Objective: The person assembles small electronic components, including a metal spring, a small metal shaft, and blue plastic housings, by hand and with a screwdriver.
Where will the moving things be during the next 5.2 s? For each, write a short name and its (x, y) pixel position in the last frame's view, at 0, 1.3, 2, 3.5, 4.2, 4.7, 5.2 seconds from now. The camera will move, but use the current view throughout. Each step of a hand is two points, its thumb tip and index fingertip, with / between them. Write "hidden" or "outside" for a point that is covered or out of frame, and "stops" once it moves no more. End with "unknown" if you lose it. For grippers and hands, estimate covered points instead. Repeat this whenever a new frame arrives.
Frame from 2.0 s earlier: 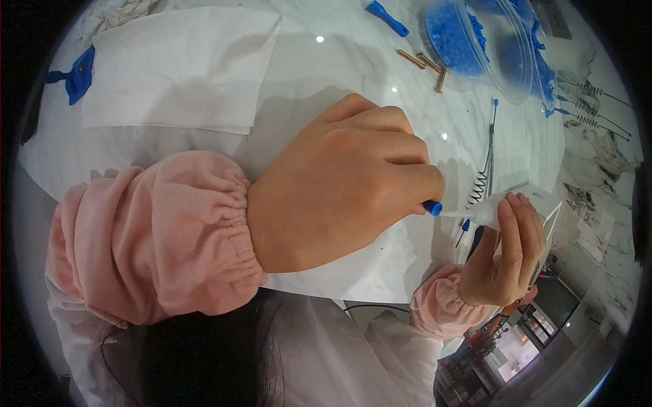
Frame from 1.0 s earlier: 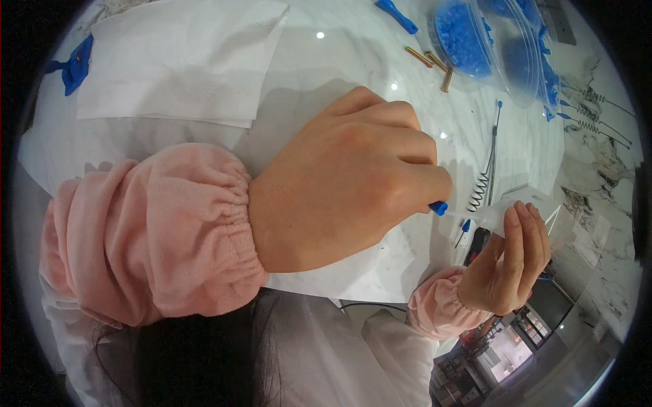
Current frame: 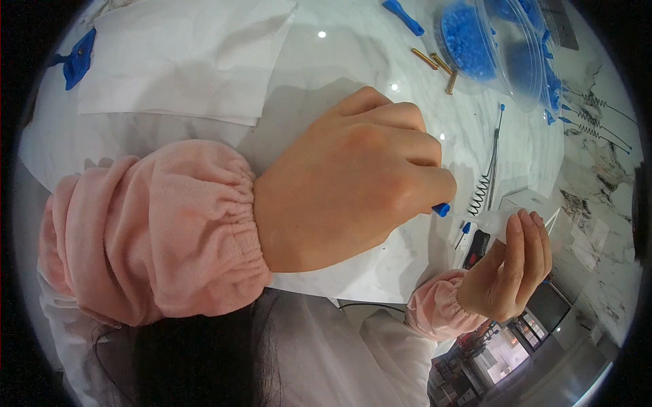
small translucent glue bottle: (497, 223) (494, 220) (493, 219) (517, 168) stops
coiled metal spring rod with blue cone and tip: (480, 193) (480, 193) (480, 193) (480, 193) (482, 257) (542, 268) (540, 293)
blue plastic base with socket stem: (440, 209) (440, 206) (438, 206) (415, 196) (412, 192) (408, 202) (411, 198)
left hand: (413, 213)/(429, 198) (410, 211)/(428, 197) (412, 210)/(430, 196) (395, 198)/(419, 188) (404, 201)/(423, 188) (402, 201)/(417, 190) (398, 202)/(425, 195)
right hand: (500, 223)/(510, 215) (503, 223)/(511, 214) (497, 221)/(510, 210) (497, 218)/(513, 209) (467, 260)/(481, 242) (523, 265)/(547, 235) (532, 295)/(552, 241)

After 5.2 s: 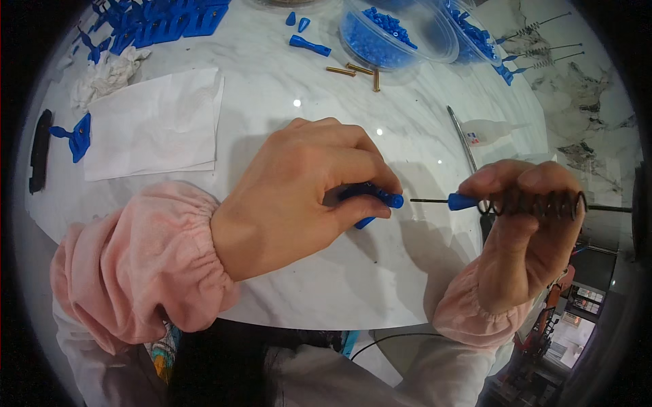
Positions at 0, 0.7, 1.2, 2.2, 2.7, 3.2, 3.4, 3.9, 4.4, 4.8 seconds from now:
coiled metal spring rod with blue cone and tip: (534, 205) (538, 203) (530, 217) (529, 197) (541, 196) (538, 193) (542, 194) (552, 218) (554, 212) (568, 216)
blue plastic base with socket stem: (373, 196) (377, 193) (374, 204) (372, 199) (373, 200) (375, 201) (383, 215) stops
left hand: (366, 207)/(386, 189) (363, 197)/(375, 185) (363, 205)/(372, 195) (371, 209)/(380, 195) (371, 210)/(381, 196) (368, 213)/(384, 190) (396, 194)/(415, 144) (445, 257)/(447, 227) (441, 258)/(448, 242) (445, 256)/(450, 239)
right hand: (534, 221)/(528, 158) (544, 218)/(559, 137) (544, 231)/(554, 169) (549, 217)/(552, 161) (551, 208)/(553, 154) (549, 212)/(553, 147) (551, 210)/(555, 146) (535, 234)/(547, 159) (527, 235)/(535, 160) (547, 237)/(548, 166)

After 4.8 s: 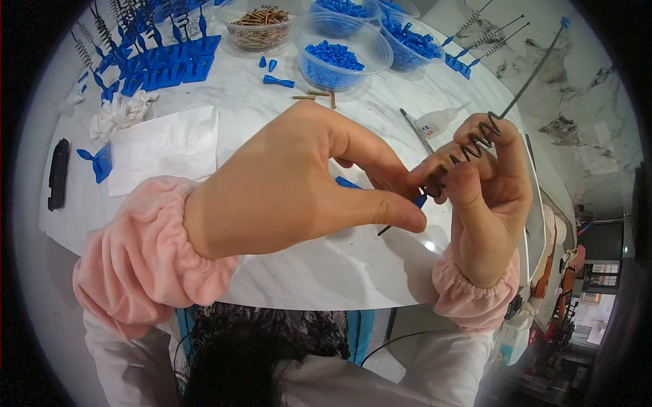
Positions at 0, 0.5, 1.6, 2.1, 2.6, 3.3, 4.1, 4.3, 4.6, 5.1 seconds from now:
coiled metal spring rod with blue cone and tip: (474, 146) (479, 144) (477, 165) (472, 179) (454, 188) (448, 187) (447, 184) (438, 184) stops
blue plastic base with socket stem: (346, 183) (346, 183) (346, 183) (346, 183) (331, 195) stops
left hand: (391, 215)/(396, 204) (395, 223)/(391, 215) (393, 208)/(404, 194) (333, 213)/(349, 172) (337, 212)/(348, 196) stops
right hand: (460, 169)/(461, 121) (474, 172)/(465, 113) (485, 179)/(470, 123) (462, 197)/(477, 147) (441, 201)/(458, 150) (432, 202)/(448, 154) (427, 198)/(441, 148) (413, 196)/(426, 154) (416, 191)/(436, 151) (416, 190)/(438, 147)

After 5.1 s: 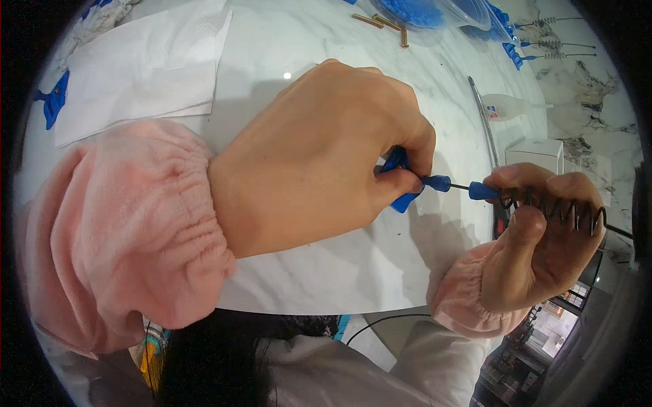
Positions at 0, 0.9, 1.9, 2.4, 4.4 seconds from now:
right hand: (533, 206)/(561, 162) (506, 201)/(542, 163) (485, 198)/(519, 154) (484, 192)/(520, 156) (540, 206)/(549, 154)

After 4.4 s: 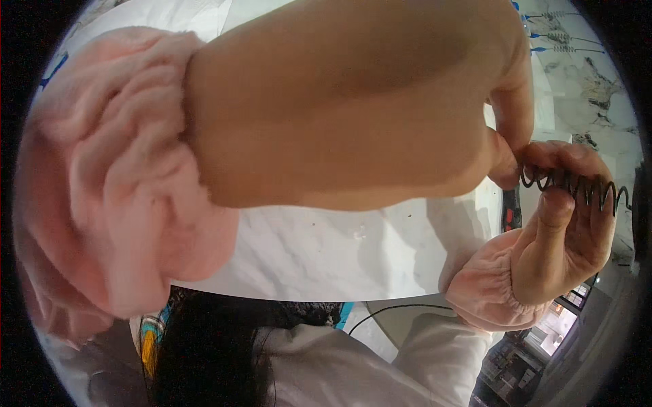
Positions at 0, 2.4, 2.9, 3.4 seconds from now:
right hand: (558, 190)/(566, 136) (560, 195)/(562, 134) (503, 202)/(513, 140) (496, 182)/(500, 156)

